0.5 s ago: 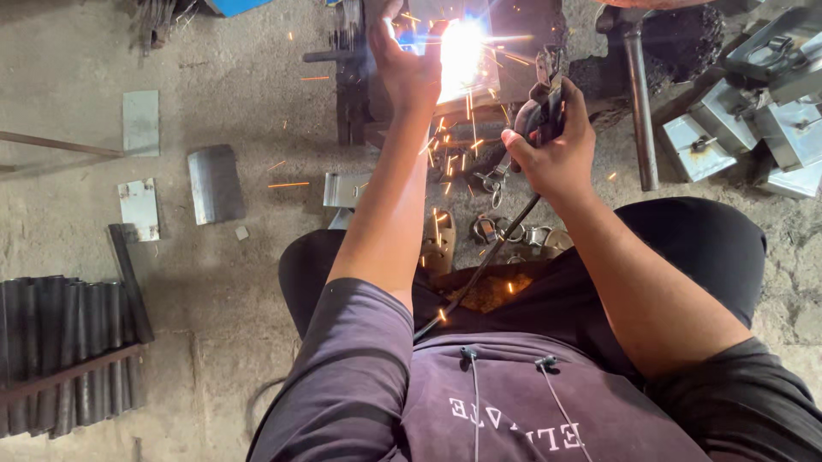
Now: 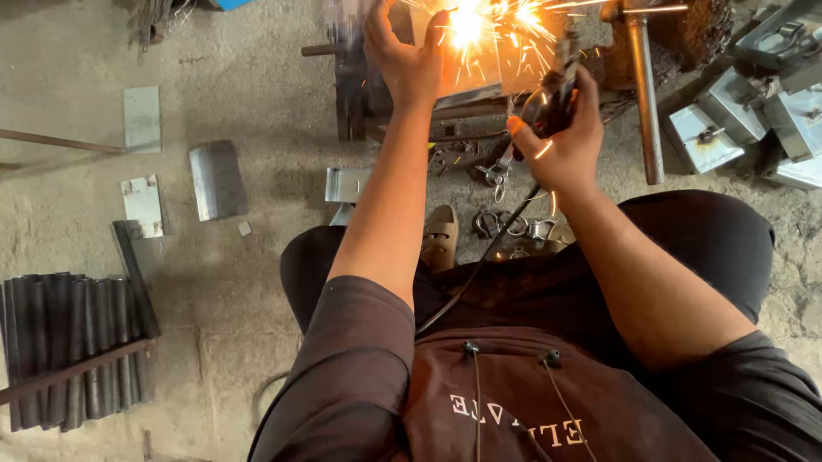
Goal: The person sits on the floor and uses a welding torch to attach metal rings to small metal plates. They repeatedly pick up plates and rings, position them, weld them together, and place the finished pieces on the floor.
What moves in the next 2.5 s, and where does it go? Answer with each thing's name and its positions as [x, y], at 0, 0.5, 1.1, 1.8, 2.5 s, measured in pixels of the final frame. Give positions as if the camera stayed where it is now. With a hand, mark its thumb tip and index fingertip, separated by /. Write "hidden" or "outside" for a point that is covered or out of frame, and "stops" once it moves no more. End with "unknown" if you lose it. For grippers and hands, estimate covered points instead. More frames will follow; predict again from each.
black welding electrode holder with cable: [552, 98] [550, 99] [551, 95] [572, 84] [584, 81]
left hand: [443, 16]/outside [445, 18]/outside [442, 23]/outside [439, 14]/outside [490, 90]/[403, 66]
right hand: [514, 120]/[563, 68] [516, 122]/[555, 70] [521, 118]/[551, 79] [539, 99]/[574, 69] [562, 80]/[599, 41]

